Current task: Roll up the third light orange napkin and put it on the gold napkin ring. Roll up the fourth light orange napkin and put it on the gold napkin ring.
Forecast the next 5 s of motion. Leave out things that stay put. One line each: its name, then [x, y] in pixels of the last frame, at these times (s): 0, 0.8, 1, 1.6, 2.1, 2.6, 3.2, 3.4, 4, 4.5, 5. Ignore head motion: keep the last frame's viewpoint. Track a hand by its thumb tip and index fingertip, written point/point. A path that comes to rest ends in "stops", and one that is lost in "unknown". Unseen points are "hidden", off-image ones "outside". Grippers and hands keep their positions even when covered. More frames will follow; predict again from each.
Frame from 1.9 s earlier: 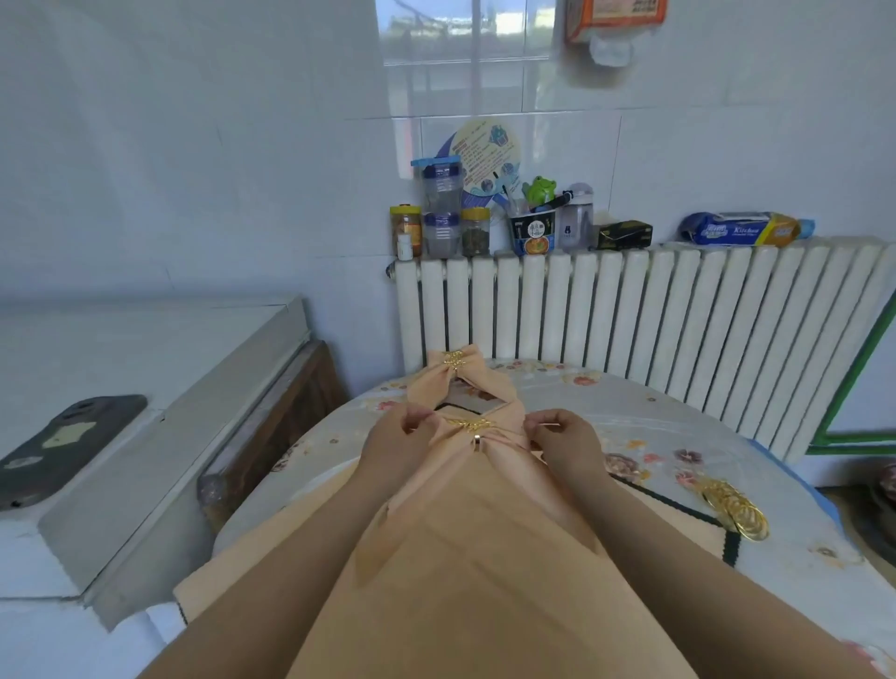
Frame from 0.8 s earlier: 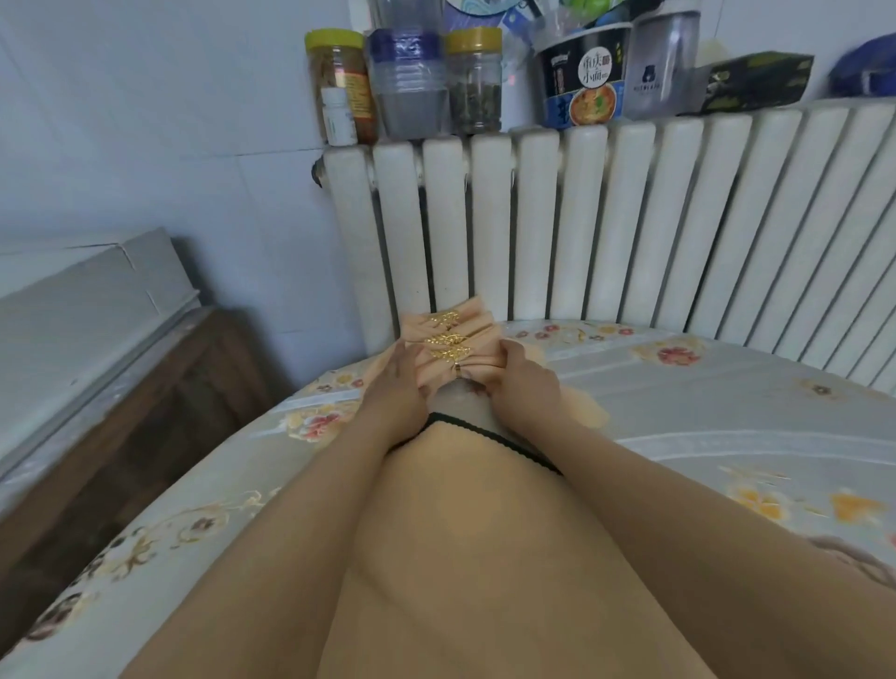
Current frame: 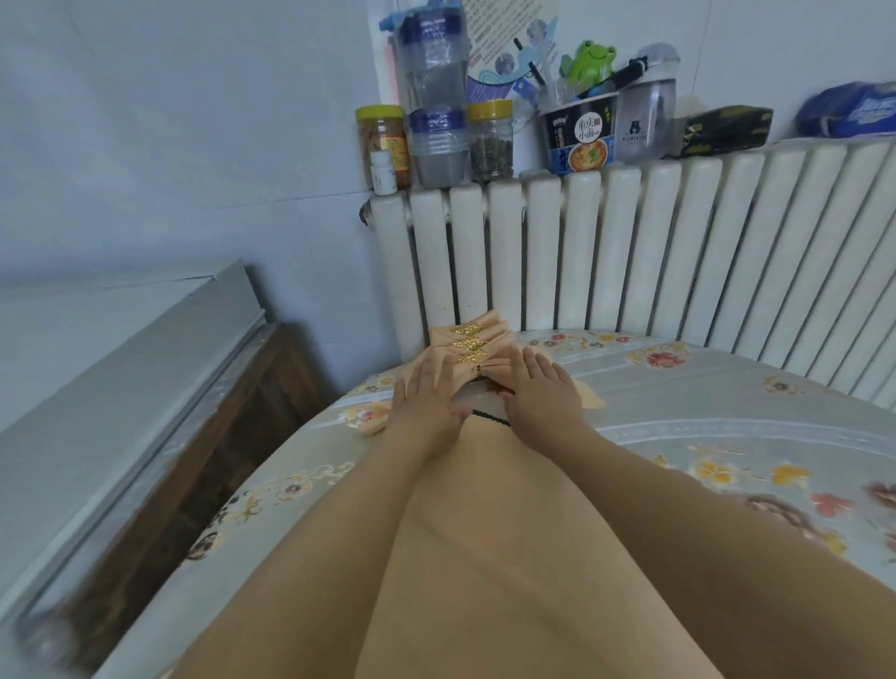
light orange napkin: [497, 588] [497, 588] [497, 588] [497, 588] [501, 605] [503, 603] outside outside outside outside outside
left hand: [464, 399]/[445, 349] outside outside unknown
right hand: [503, 384]/[516, 342] outside unknown

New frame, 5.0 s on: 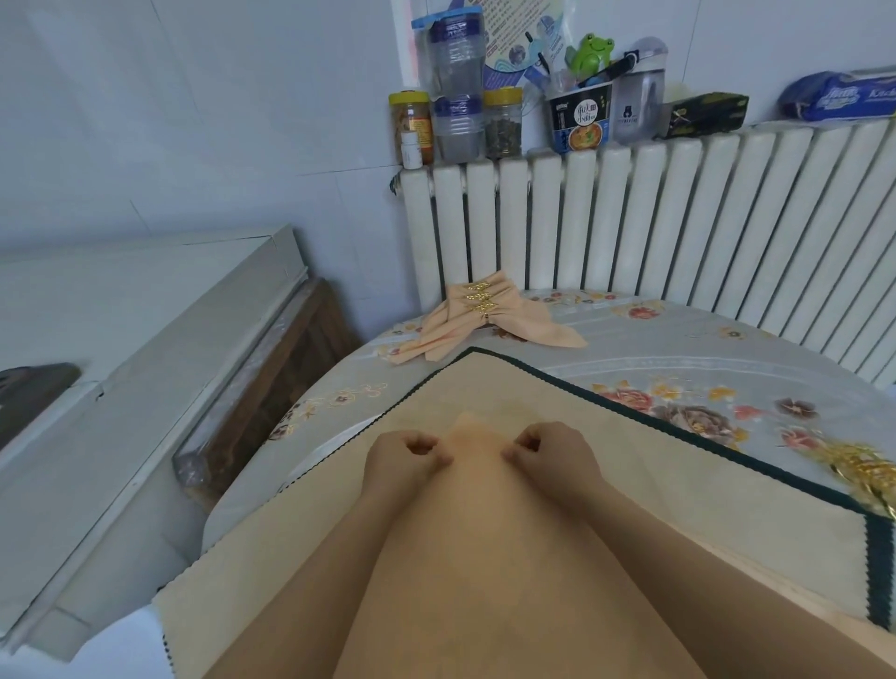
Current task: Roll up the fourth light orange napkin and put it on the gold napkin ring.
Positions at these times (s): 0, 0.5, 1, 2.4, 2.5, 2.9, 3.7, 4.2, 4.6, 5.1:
light orange napkin: [497, 581] [497, 569] [505, 587] [503, 613] [504, 612] [506, 617] [511, 648] outside outside outside
left hand: [449, 455]/[447, 447] [458, 445]/[458, 433] [454, 462]/[470, 465] [483, 499]/[475, 496] [486, 504]/[475, 485] [476, 498]/[471, 492] [491, 566]/[462, 530] [481, 601]/[476, 588] [488, 646]/[471, 629] outside/[472, 678]
right hand: [507, 447]/[512, 453] [514, 437]/[521, 443] [532, 445]/[511, 452] [501, 485]/[514, 476] [504, 489]/[510, 461] [514, 526]/[524, 510] [520, 548]/[521, 498] [546, 596]/[544, 587] [549, 622]/[550, 588] [583, 660]/[580, 642]

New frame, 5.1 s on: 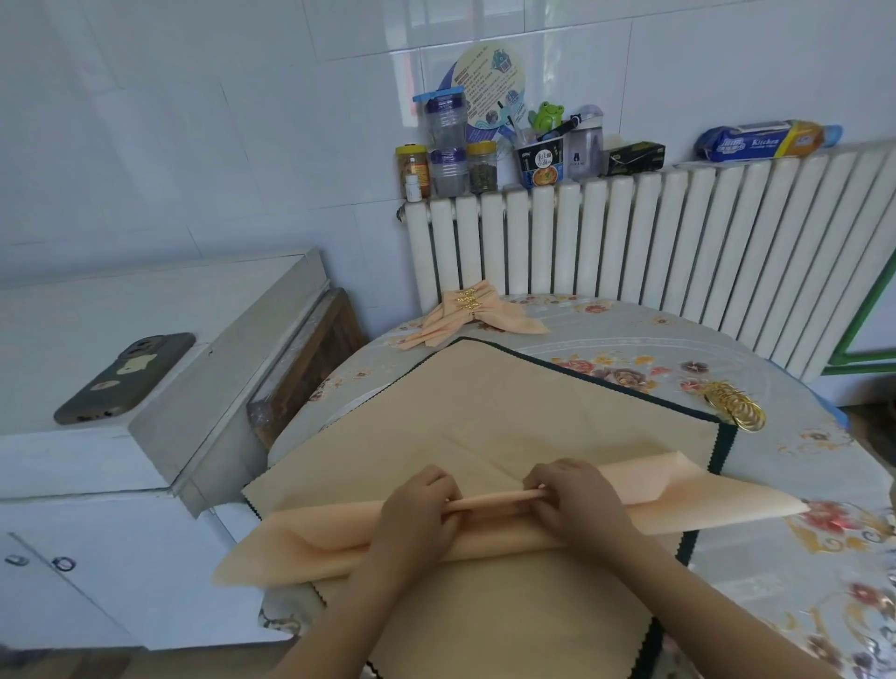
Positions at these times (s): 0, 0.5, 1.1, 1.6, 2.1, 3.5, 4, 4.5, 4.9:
light orange napkin: [497, 522] [490, 538] [457, 544] [452, 544] [461, 565] [517, 543] [513, 559] [492, 570] [491, 569]
left hand: [462, 514]/[456, 509] [478, 555]/[484, 502] [415, 546]/[398, 518] [423, 544]/[409, 544] [459, 622]/[446, 539] [487, 570]/[481, 524] [471, 521]/[463, 520] [471, 557]/[467, 539] [473, 525]/[459, 517]
right hand: [523, 493]/[523, 487] [495, 520]/[509, 535] [426, 548]/[427, 516] [432, 547]/[427, 515] [440, 559]/[471, 573] [528, 528]/[554, 502] [514, 507]/[521, 519] [510, 522]/[503, 515] [491, 512]/[497, 515]

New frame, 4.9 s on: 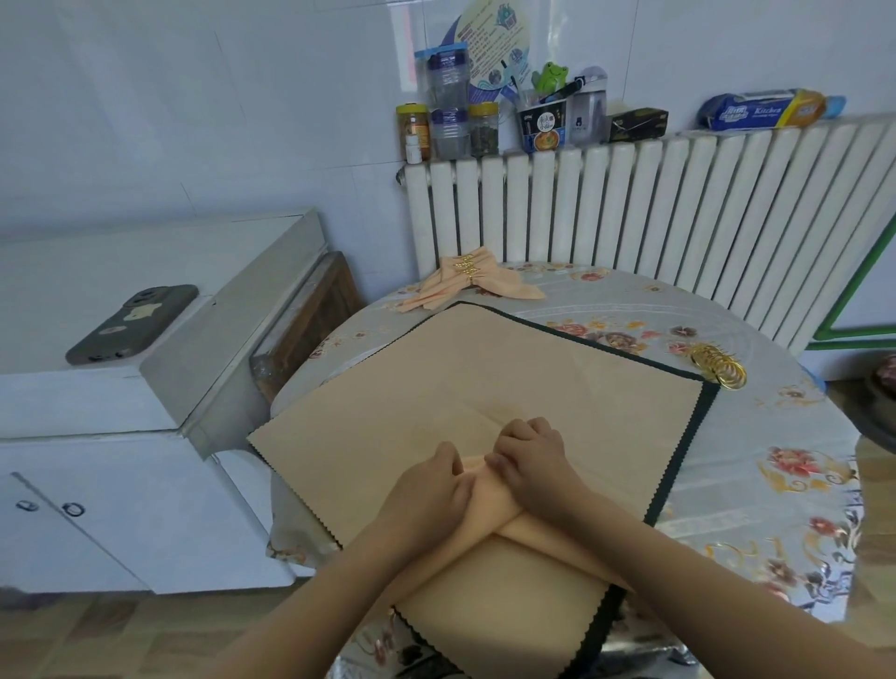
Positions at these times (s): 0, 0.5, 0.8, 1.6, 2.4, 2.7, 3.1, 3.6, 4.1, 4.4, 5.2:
light orange napkin: [484, 504] [482, 501] [486, 498] [486, 477] [494, 467] [493, 470] [496, 468] [499, 464] [524, 432] [563, 398] [580, 397]
left hand: [468, 464]/[455, 458] [464, 457]/[452, 467] [477, 483]/[469, 478] [474, 490]/[487, 455] [493, 471]/[496, 431] [486, 471]/[498, 454] [493, 470]/[497, 453] [494, 462]/[507, 448] [517, 425]/[525, 422] [550, 396]/[561, 387] [562, 397]/[577, 389]
right hand: [485, 451]/[491, 459] [488, 449]/[496, 453] [493, 461]/[500, 459] [505, 479]/[486, 469] [503, 489]/[491, 476] [501, 477]/[493, 471] [505, 464]/[509, 464] [506, 461]/[511, 463] [623, 384]/[627, 377] [692, 376]/[722, 360] [726, 378]/[747, 360]

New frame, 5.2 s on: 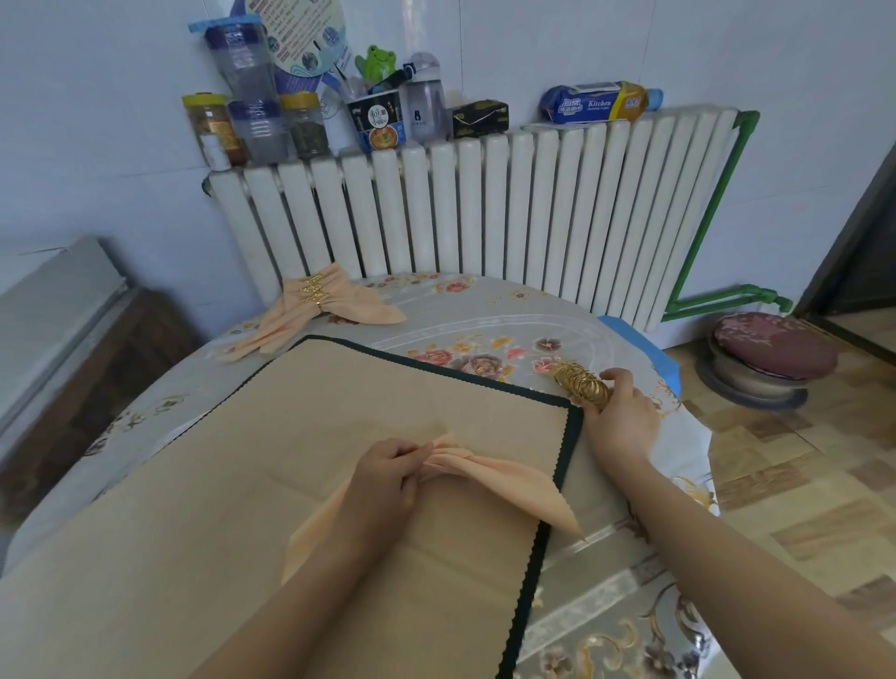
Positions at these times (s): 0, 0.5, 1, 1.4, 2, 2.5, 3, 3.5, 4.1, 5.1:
light orange napkin: [438, 459] [392, 465] [353, 479] [334, 482] [351, 528] [352, 550] [363, 565] [362, 566] [370, 573] [382, 603]
gold napkin ring: [599, 393] [563, 451] [526, 548] [534, 567] [499, 550] [479, 578] [446, 606] [442, 606] [422, 608] [428, 607]
left hand: [416, 465]/[435, 448] [365, 476]/[381, 454] [325, 501]/[337, 469] [299, 508]/[311, 474] [322, 539]/[337, 504] [316, 565]/[336, 522] [325, 580]/[344, 538] [333, 582]/[348, 542] [341, 595]/[362, 560] [356, 632]/[379, 586]
right hand: [590, 401]/[607, 378] [546, 461]/[566, 418] [494, 557]/[525, 524] [503, 572]/[533, 542] [476, 566]/[481, 499] [462, 609]/[443, 548] [438, 645]/[428, 558] [418, 627]/[413, 544] [408, 623]/[405, 545] [401, 628]/[413, 576]

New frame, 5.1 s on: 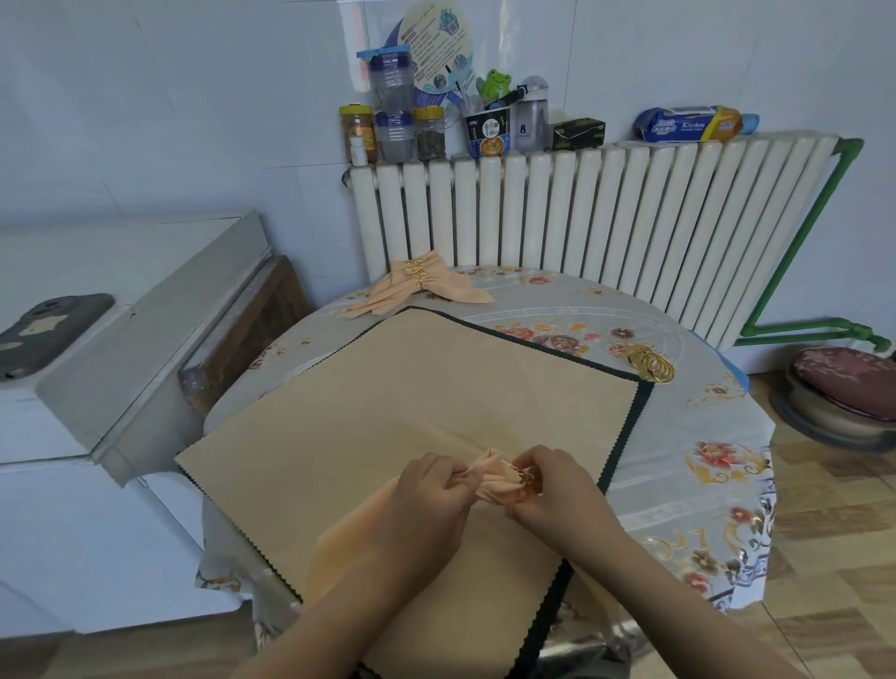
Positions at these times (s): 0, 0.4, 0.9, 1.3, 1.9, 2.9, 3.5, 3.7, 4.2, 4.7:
light orange napkin: [486, 477] [479, 483] [484, 494] [487, 494] [482, 508] [482, 508] [452, 516] [441, 516] [444, 514] [445, 521]
gold napkin ring: [524, 479] [499, 476] [503, 486] [506, 488] [488, 503] [486, 504] [451, 507] stops
left hand: [468, 491]/[484, 466] [460, 496]/[475, 467] [468, 499]/[472, 473] [501, 498]/[495, 461] [492, 517]/[493, 498] [504, 524]/[493, 489] [431, 520]/[431, 473] [430, 515]/[430, 501] [438, 516]/[436, 521] [463, 510]/[438, 517]
right hand: [499, 496]/[508, 466] [496, 500]/[499, 448] [494, 512]/[494, 471] [496, 510]/[501, 475] [491, 527]/[483, 485] [507, 511]/[509, 495] [490, 531]/[470, 491] [449, 520]/[440, 480] [448, 512]/[440, 481] [457, 496]/[457, 455]

